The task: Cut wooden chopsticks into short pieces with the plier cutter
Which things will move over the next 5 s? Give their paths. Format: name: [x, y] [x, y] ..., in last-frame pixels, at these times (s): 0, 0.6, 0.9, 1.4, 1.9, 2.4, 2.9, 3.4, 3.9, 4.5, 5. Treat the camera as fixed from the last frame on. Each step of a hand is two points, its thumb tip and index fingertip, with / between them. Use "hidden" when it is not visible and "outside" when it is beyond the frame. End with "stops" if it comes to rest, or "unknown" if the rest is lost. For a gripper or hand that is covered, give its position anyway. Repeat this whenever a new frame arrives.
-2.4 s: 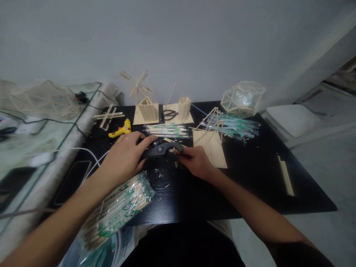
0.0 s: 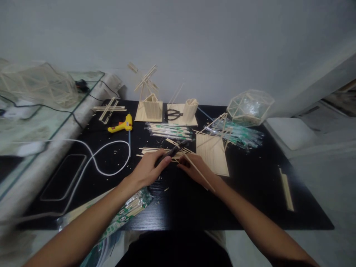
black plier cutter: [171, 152] [172, 150] [171, 152] [173, 153] [175, 155] [175, 158] [174, 156] [177, 162] stops
wooden chopstick: [199, 172] [198, 173] [197, 171] [185, 158] [188, 159] [197, 174] [196, 179] [199, 192] [199, 194] [200, 194] [205, 191]
left hand: [171, 156]/[169, 162] [168, 155]/[165, 164] [169, 155]/[167, 158] [171, 157]/[166, 160] [171, 159]/[169, 157] [171, 163]/[170, 159] [172, 158]/[166, 166] [176, 163]/[168, 176] [175, 163]/[168, 177] [175, 163]/[165, 177] [174, 161]/[162, 173]
right hand: [178, 166]/[180, 165] [182, 158]/[182, 162] [186, 156]/[184, 161] [184, 155]/[183, 158] [186, 156]/[186, 163] [186, 160]/[185, 169] [185, 158]/[182, 160] [186, 169]/[182, 156] [186, 169]/[181, 156] [186, 169]/[182, 156] [190, 168]/[185, 152]

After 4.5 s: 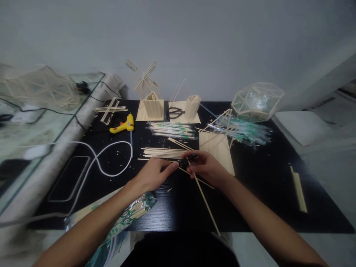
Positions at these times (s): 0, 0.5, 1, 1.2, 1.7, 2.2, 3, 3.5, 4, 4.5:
black plier cutter: [180, 162] [180, 160] [179, 155] [178, 153] [160, 142] [156, 135] stops
wooden chopstick: [204, 197] [209, 193] [208, 188] [201, 182] [194, 194] [210, 187] [190, 171] [189, 168] [191, 167] [189, 165]
left hand: [177, 163]/[168, 178] [176, 161]/[165, 174] [173, 158]/[166, 169] [172, 157]/[163, 169] [168, 152]/[163, 161] [164, 148]/[160, 157] stops
right hand: [189, 170]/[184, 156] [193, 168]/[187, 152] [195, 167]/[190, 142] [192, 163]/[192, 139] [176, 173]/[173, 161] [170, 191]/[167, 186] [168, 178]/[163, 179] [164, 179]/[164, 180] [171, 175]/[166, 176] [165, 175]/[164, 176]

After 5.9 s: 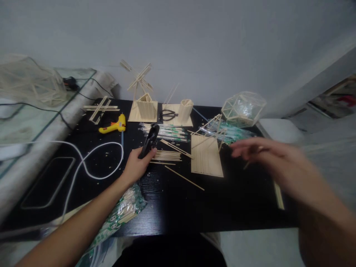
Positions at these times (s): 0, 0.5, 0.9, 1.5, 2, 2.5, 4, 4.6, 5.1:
black plier cutter: [149, 141] [157, 148] [165, 156] [167, 155] [157, 147] [152, 142] [159, 149] stops
left hand: [156, 150]/[152, 157] [157, 154]/[154, 159] [159, 163]/[160, 159] [158, 163]/[161, 158] [153, 155]/[154, 152] [157, 151]/[154, 154] [158, 156]/[154, 156] [158, 156]/[156, 155] [156, 156]/[153, 159]
right hand: [249, 152]/[231, 148] [167, 177]/[163, 167] [168, 174]/[168, 170] [174, 169]/[174, 166] [188, 151]/[188, 153] [185, 169]/[186, 170] [170, 145]/[170, 153] stops

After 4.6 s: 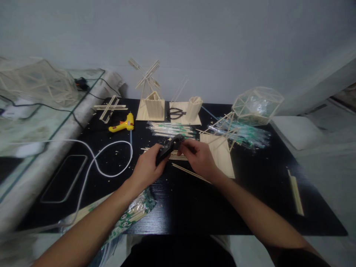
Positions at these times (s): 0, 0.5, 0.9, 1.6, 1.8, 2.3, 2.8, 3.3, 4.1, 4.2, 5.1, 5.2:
black plier cutter: [169, 148] [169, 148] [169, 147] [167, 149] [167, 150] [167, 151] [168, 149] [162, 143] [166, 146] [167, 147] [170, 151] [169, 151]
wooden chopstick: [192, 174] [192, 174] [192, 174] [192, 174] [192, 174] [192, 174] [192, 174] [192, 174] [198, 173] [197, 173] [185, 170] [186, 170]
left hand: [167, 155]/[165, 154] [165, 155]/[162, 158] [165, 155]/[161, 157] [164, 156]/[164, 155] [163, 157]/[166, 155] [165, 157]/[167, 156] [165, 157]/[161, 160] [165, 150]/[163, 153] [168, 153]/[164, 158] [169, 153]/[164, 159] [174, 160]/[171, 159] [173, 158]/[171, 159]
right hand: [178, 145]/[179, 154] [179, 144]/[180, 155] [177, 146]/[177, 148] [177, 147]/[183, 158] [177, 150]/[183, 160] [178, 150]/[180, 159] [178, 145]/[179, 154] [179, 146]/[176, 151] [179, 165]/[179, 167] [180, 166]/[179, 168] [182, 161]/[181, 164] [180, 162]/[181, 164]

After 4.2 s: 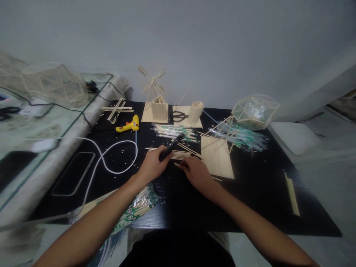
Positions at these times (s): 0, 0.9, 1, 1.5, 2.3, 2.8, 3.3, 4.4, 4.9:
black plier cutter: [171, 147] [173, 151] [172, 150] [171, 150] [160, 144] [166, 144] [177, 135] [183, 133] [181, 135]
wooden chopstick: [199, 172] [188, 167] [188, 167] [189, 167] [201, 174] [195, 147] [190, 152] [188, 155] [191, 157]
wooden chopstick: hidden hidden hidden [181, 157] [203, 174] [196, 147] [190, 151] [187, 152] [189, 154]
left hand: [172, 153]/[167, 158] [177, 158]/[174, 159] [177, 157]/[174, 158] [176, 158]/[174, 159] [173, 150]/[167, 158] [177, 151]/[173, 156] [185, 148]/[181, 146] [191, 149]/[186, 147] [187, 147]/[184, 144]
right hand: [182, 166]/[181, 167] [184, 161]/[184, 163] [183, 161]/[184, 163] [180, 163]/[180, 165] [183, 168]/[175, 158] [187, 151]/[184, 150] [185, 155]/[183, 154] [183, 157]/[183, 159] [185, 152]/[182, 153]

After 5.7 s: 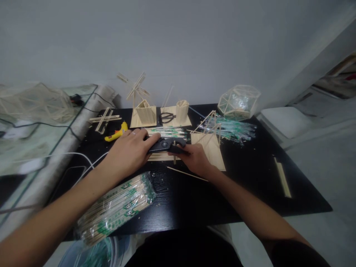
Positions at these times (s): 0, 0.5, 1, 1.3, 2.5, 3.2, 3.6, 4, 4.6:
black plier cutter: [165, 145] [164, 145] [164, 144] [136, 126] [168, 153] [170, 153] [171, 153] [171, 155] [171, 157]
wooden chopstick: [175, 158] [174, 158] [175, 158] [194, 169] hidden hidden hidden hidden hidden
wooden chopstick: [175, 154] [174, 154] [174, 154] [184, 148] [181, 157] [181, 155] [181, 157] [182, 161] [191, 174]
left hand: [148, 147]/[157, 137] [143, 147]/[152, 142] [143, 146]/[151, 140] [143, 132]/[142, 132] [168, 157]/[164, 162] [169, 157]/[162, 163] [168, 158]/[163, 159] [167, 161]/[165, 159] [167, 162]/[166, 163]
right hand: [171, 153]/[170, 151] [171, 152]/[171, 153] [170, 152]/[171, 154] [179, 155]/[181, 157] [177, 154]/[177, 154] [179, 153]/[178, 157] [180, 153]/[179, 162] [178, 155]/[177, 163] [180, 157]/[180, 166]

